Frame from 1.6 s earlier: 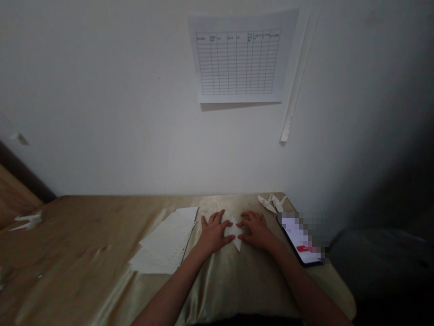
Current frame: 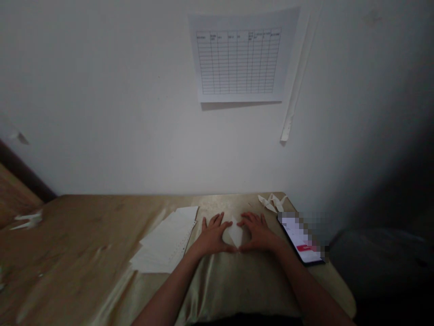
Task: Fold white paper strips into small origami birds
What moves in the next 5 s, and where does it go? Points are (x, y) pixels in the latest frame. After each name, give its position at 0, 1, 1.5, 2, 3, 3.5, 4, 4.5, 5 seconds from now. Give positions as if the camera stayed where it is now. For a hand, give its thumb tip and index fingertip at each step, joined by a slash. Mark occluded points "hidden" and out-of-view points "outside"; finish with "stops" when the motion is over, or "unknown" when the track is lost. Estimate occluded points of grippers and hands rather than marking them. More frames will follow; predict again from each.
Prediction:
white diamond-shaped folded paper: (236, 233) (236, 233) (236, 233) (236, 233) (236, 234) (234, 235) (234, 222) stops
left hand: (235, 256)/(231, 224) (227, 231)/(230, 229) (232, 243)/(230, 230) (236, 255)/(231, 229) (230, 231)/(235, 219) (225, 226)/(229, 223) (226, 220)/(228, 216) (224, 222)/(225, 218) (223, 223)/(224, 224)
right hand: (239, 254)/(238, 226) (243, 230)/(239, 228) (240, 243)/(238, 229) (240, 251)/(237, 229) (241, 237)/(236, 223) (240, 234)/(237, 227) (243, 224)/(243, 225) (245, 227)/(243, 227) (240, 227)/(238, 226)

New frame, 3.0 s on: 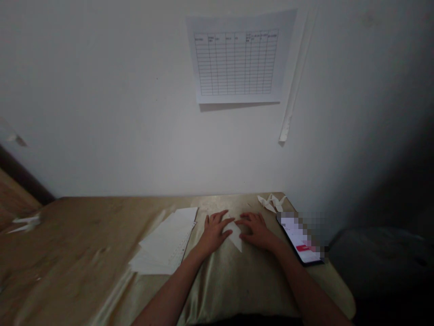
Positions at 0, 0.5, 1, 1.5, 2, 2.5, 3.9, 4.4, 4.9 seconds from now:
white diamond-shaped folded paper: (235, 235) (233, 236) (233, 222) (234, 221) (232, 223) (235, 226) (236, 231) stops
left hand: (230, 231)/(235, 220) (225, 227)/(229, 224) (226, 221)/(228, 217) (224, 222)/(225, 219) (223, 223)/(223, 225) (232, 231)/(229, 219) (232, 233)/(234, 228) (230, 237)/(233, 229) (230, 246)/(233, 228)
right hand: (241, 237)/(236, 224) (240, 234)/(236, 228) (243, 225)/(243, 225) (245, 227)/(242, 227) (239, 228)/(238, 227) (245, 228)/(236, 220) (242, 230)/(238, 227) (242, 230)/(237, 227) (240, 226)/(239, 228)

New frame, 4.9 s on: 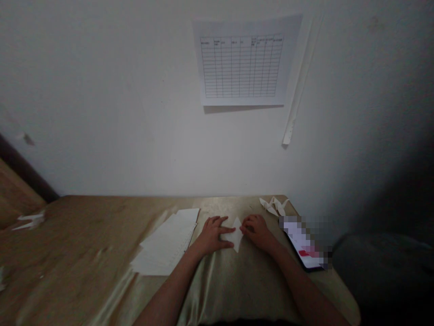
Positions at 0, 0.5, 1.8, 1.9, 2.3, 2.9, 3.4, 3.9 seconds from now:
left hand: (231, 249)/(234, 231) (233, 249)/(234, 231) (232, 242)/(233, 232) (232, 242)/(232, 232) (232, 240)/(232, 234) (233, 239)/(231, 234) (234, 243)/(232, 230) (231, 233)/(232, 230)
right hand: (242, 229)/(241, 231) (247, 242)/(241, 240) (243, 246)/(243, 243) (243, 246)/(242, 243) (242, 245)/(242, 243) (243, 241)/(242, 242) (245, 226)/(242, 230) (241, 237)/(239, 230)

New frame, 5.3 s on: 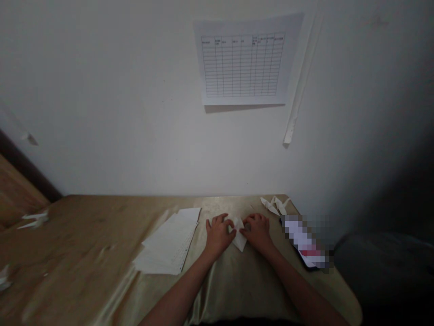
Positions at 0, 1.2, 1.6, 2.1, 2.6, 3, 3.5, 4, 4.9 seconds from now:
left hand: (233, 231)/(234, 228) (233, 232)/(234, 227) (231, 234)/(234, 225) (230, 231)/(233, 224) (231, 232)/(233, 226) (233, 240)/(233, 226) (240, 243)/(234, 225) (239, 248)/(233, 225) (238, 250)/(233, 225)

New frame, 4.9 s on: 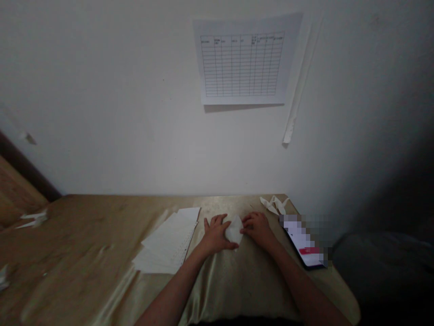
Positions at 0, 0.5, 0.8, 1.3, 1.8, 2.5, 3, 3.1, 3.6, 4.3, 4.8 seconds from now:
left hand: (238, 250)/(232, 225) (240, 249)/(233, 223) (239, 249)/(232, 223) (238, 253)/(232, 223) (239, 250)/(233, 225) (233, 223)/(234, 221) (233, 222)/(234, 221) (233, 221)/(234, 221) (234, 222)/(234, 223) (234, 223)/(234, 222) (236, 226)/(235, 225)

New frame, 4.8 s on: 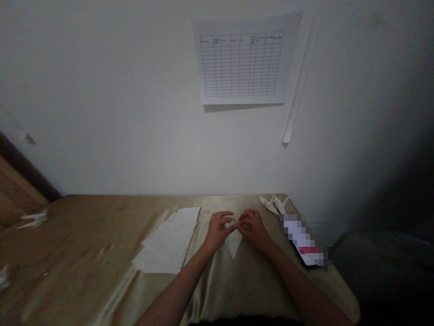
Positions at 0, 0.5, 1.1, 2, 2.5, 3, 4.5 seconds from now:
white diamond-shaped folded paper: (233, 239) (231, 236) (231, 234) (230, 236) (232, 238) (230, 235) (238, 230)
left hand: (236, 225)/(235, 225) (233, 219)/(233, 220) (230, 216)/(231, 215) (231, 218)/(229, 219) (235, 221)/(234, 223) (232, 219)/(231, 220) (233, 232)/(232, 228)
right hand: (236, 226)/(236, 228) (239, 231)/(239, 232) (239, 227)/(238, 227) (238, 230)/(237, 230) (236, 224)/(235, 225) (238, 228)/(237, 229) (246, 226)/(243, 226)

